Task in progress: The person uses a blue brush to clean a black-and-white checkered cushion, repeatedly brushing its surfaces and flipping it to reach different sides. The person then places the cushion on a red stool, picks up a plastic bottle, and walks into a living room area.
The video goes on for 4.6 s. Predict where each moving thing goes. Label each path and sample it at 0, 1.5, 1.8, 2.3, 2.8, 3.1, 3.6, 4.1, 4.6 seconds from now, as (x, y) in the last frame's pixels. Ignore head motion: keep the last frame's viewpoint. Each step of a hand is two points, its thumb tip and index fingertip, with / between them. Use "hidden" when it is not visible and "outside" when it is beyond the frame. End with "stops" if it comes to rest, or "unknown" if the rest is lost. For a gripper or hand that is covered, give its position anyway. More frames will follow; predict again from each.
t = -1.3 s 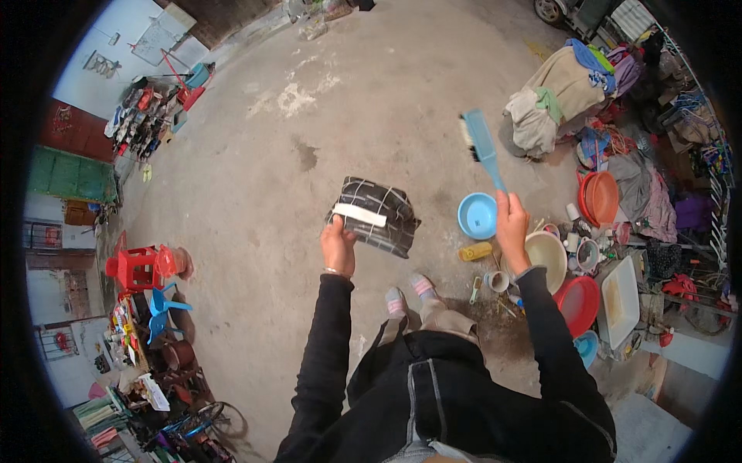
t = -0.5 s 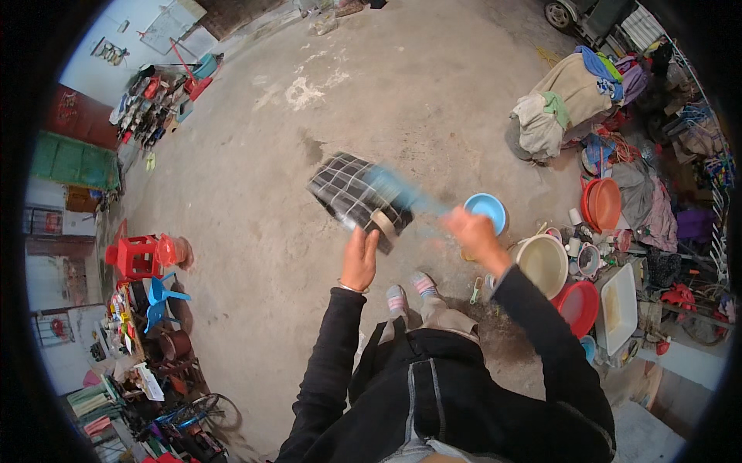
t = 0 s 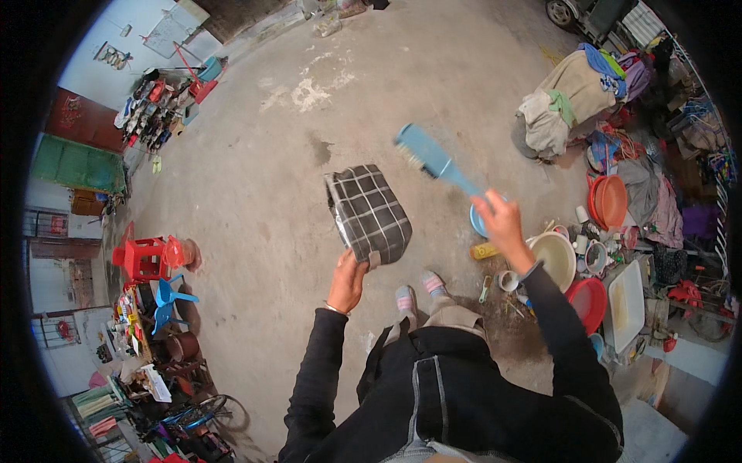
black-and-white checkered fabric basket: (369, 214) (387, 252) (386, 249) (398, 240) (398, 236) (381, 231) (361, 234) (375, 224) (392, 255)
blue hand brush: (438, 162) (470, 209) (450, 217) (435, 182) (436, 187) (451, 181) (447, 196) (381, 252) (477, 181)
left hand: (364, 267)/(367, 251) (339, 286)/(342, 279) (352, 286)/(355, 279) (373, 300)/(379, 292) (371, 268)/(360, 243) (365, 255)/(363, 240) (354, 255)/(350, 242) (358, 266)/(355, 251) (343, 274)/(351, 266)
right hand: (472, 202)/(487, 211) (489, 233)/(503, 244) (479, 247)/(490, 250) (440, 228)/(442, 237) (434, 241)/(433, 238) (478, 236)/(478, 235) (459, 221)/(473, 228) (452, 229)/(468, 229) (496, 206)/(507, 211)

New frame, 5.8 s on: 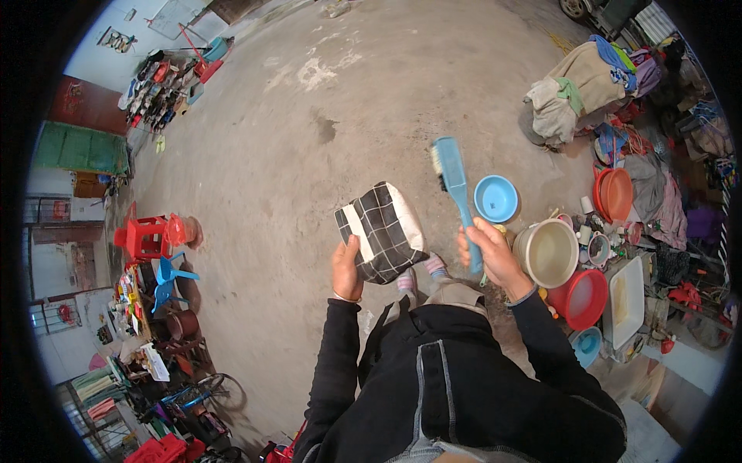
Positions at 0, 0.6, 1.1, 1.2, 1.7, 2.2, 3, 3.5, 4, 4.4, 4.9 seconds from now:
black-and-white checkered fabric basket: (381, 233) (382, 229) (384, 241) (385, 242) (382, 238) (384, 242) (390, 250) (390, 250) (390, 252) (371, 240) (367, 220)
blue hand brush: (456, 189) (421, 194) (409, 177) (409, 183) (413, 191) (406, 191) (407, 193) (416, 196) (415, 193) (444, 176) (378, 250)
left hand: (352, 237)/(363, 230) (344, 246)/(357, 220) (347, 237)/(365, 224) (346, 236)/(366, 224) (344, 234)/(365, 220) (343, 236)/(363, 221) (345, 232)/(383, 224) (340, 237)/(377, 225) (337, 246)/(375, 227) (322, 242)/(356, 221) (302, 236)/(334, 211)
right hand: (472, 223)/(464, 231) (445, 235)/(451, 244) (415, 225)/(424, 226) (416, 230)/(426, 230) (420, 240)/(430, 240) (423, 236)/(430, 238) (422, 235)/(427, 239) (423, 240)/(432, 246) (423, 237)/(429, 241) (471, 224)/(472, 227) (438, 244)/(449, 237)

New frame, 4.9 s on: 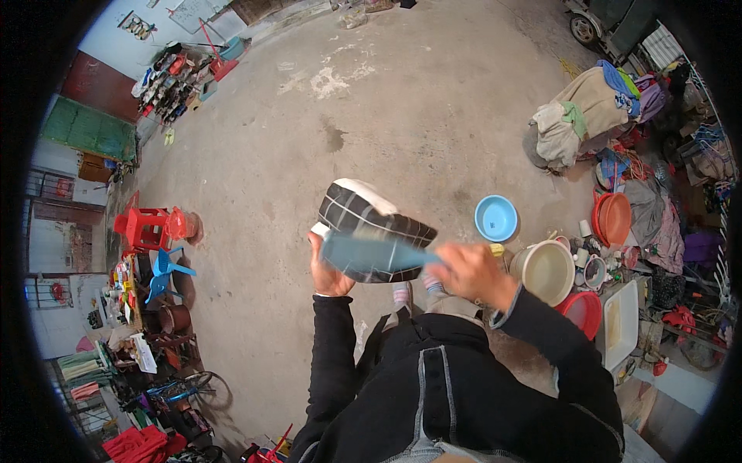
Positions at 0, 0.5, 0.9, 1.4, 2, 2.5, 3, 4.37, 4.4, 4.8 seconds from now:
black-and-white checkered fabric basket: (371, 225) (362, 223) (373, 221) (364, 225) (370, 215) (366, 226) (353, 224) (369, 229) (370, 230) (374, 236)
blue hand brush: (380, 253) (474, 166) (471, 154) (434, 178) (384, 237) (433, 187) (459, 179) (439, 176) (438, 175) (402, 193)
left hand: (306, 235)/(340, 213) (332, 233)/(361, 216) (345, 230)/(375, 212) (386, 248)/(390, 248) (340, 229)/(363, 214) (323, 231)/(344, 211) (383, 250)/(389, 248) (339, 233)/(360, 225) (339, 233)/(361, 225) (336, 237)/(364, 231)
right hand: (439, 252)/(450, 246) (479, 197)/(485, 202) (494, 187)/(502, 194) (466, 201)/(477, 205) (445, 231)/(453, 234) (483, 221)/(489, 227) (475, 221)/(481, 226) (446, 227)/(447, 229) (448, 223)/(449, 226) (417, 236)/(423, 239)

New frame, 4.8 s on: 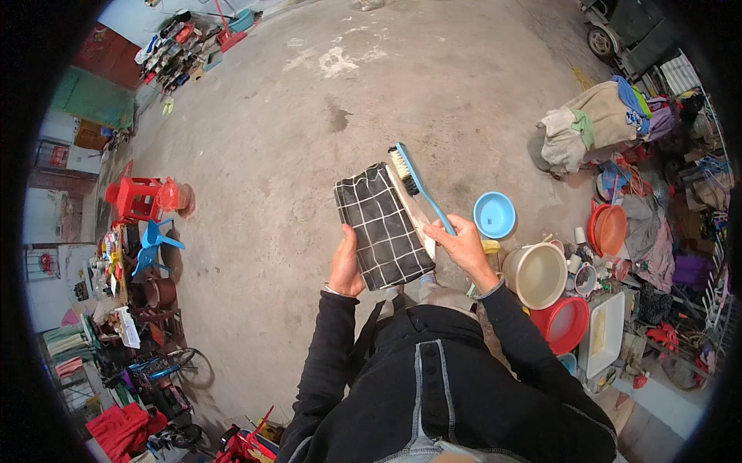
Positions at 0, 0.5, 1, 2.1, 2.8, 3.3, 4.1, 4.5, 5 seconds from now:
black-and-white checkered fabric basket: (384, 226) (387, 231) (371, 220) (381, 209) (370, 212) (365, 207) (378, 216) (384, 205) (373, 215)
blue hand brush: (416, 184) (417, 177) (465, 151) (378, 175) (377, 179) (382, 190) (371, 184) (347, 197) (396, 223)
left hand: (344, 224)/(372, 219) (344, 223)/(376, 218) (361, 228)/(379, 220) (352, 204)/(378, 192) (334, 208)/(356, 193) (329, 208)/(351, 193) (379, 227)/(379, 209) (346, 208)/(375, 197) (328, 218)/(352, 198)
right hand: (428, 229)/(433, 233) (439, 220)/(438, 234) (485, 189)/(492, 198) (408, 197)/(422, 197) (412, 201)/(428, 204) (418, 212)/(434, 212) (406, 208)/(424, 209) (378, 217)/(397, 219) (430, 252)/(444, 253)

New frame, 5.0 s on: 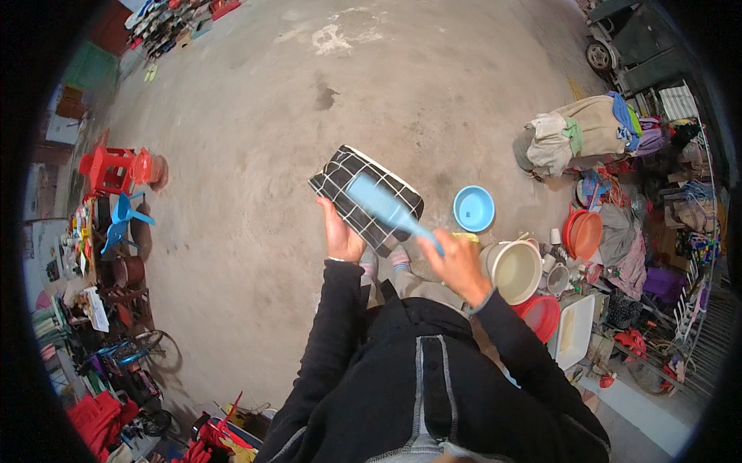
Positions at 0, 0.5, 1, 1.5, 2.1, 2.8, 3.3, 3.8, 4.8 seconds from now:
black-and-white checkered fabric basket: (365, 199) (366, 198) (365, 193) (390, 205) (391, 207) (414, 200) (400, 213) (411, 216) (363, 207)
blue hand brush: (391, 211) (406, 224) (448, 178) (385, 222) (441, 178) (475, 176) (424, 188) (452, 181) (406, 188)
left hand: (317, 199)/(344, 179) (319, 198)/(350, 178) (332, 203)/(358, 184) (322, 188)/(362, 178) (356, 203)/(379, 190) (367, 208)/(384, 197) (372, 218)/(387, 203) (378, 225)/(388, 204) (341, 213)/(367, 192)
right hand: (425, 243)/(438, 245) (436, 258)/(447, 258) (471, 223)/(477, 233) (423, 251)/(439, 253) (466, 217)/(477, 225) (486, 219)/(494, 226) (447, 229)/(456, 235) (472, 219)/(477, 229) (439, 229)/(453, 235)

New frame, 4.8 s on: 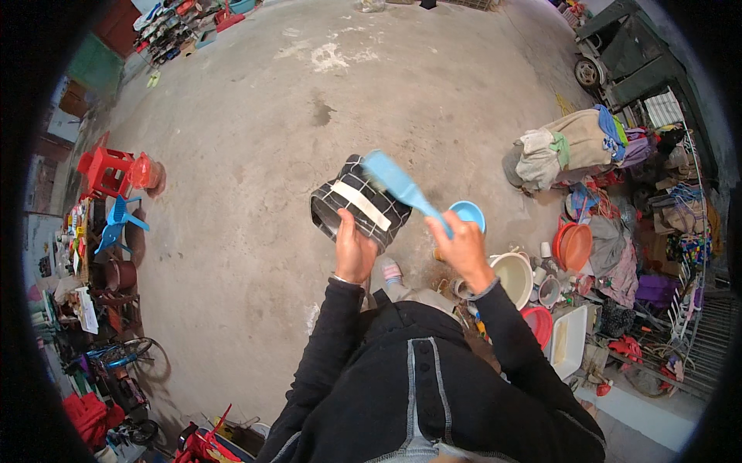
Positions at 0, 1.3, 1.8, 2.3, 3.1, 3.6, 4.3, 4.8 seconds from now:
black-and-white checkered fabric basket: (361, 205) (387, 200) (381, 198) (389, 206) (383, 198) (382, 178) (377, 215) (388, 223)
blue hand brush: (401, 189) (405, 183) (449, 170) (407, 206) (466, 252) (403, 229) (392, 179) (409, 163)
left hand: (339, 209)/(364, 192) (379, 222)/(377, 204) (373, 222)/(370, 200) (351, 207)/(372, 193) (331, 191)/(357, 180) (386, 234)/(390, 230) (370, 265)/(373, 253) (367, 265)/(374, 252)
right hand: (432, 227)/(445, 233) (436, 222)/(453, 229) (467, 207)/(475, 218) (438, 241)/(452, 247) (488, 277)/(500, 281) (446, 251)/(460, 250) (433, 206)/(454, 202) (448, 194)/(467, 197)

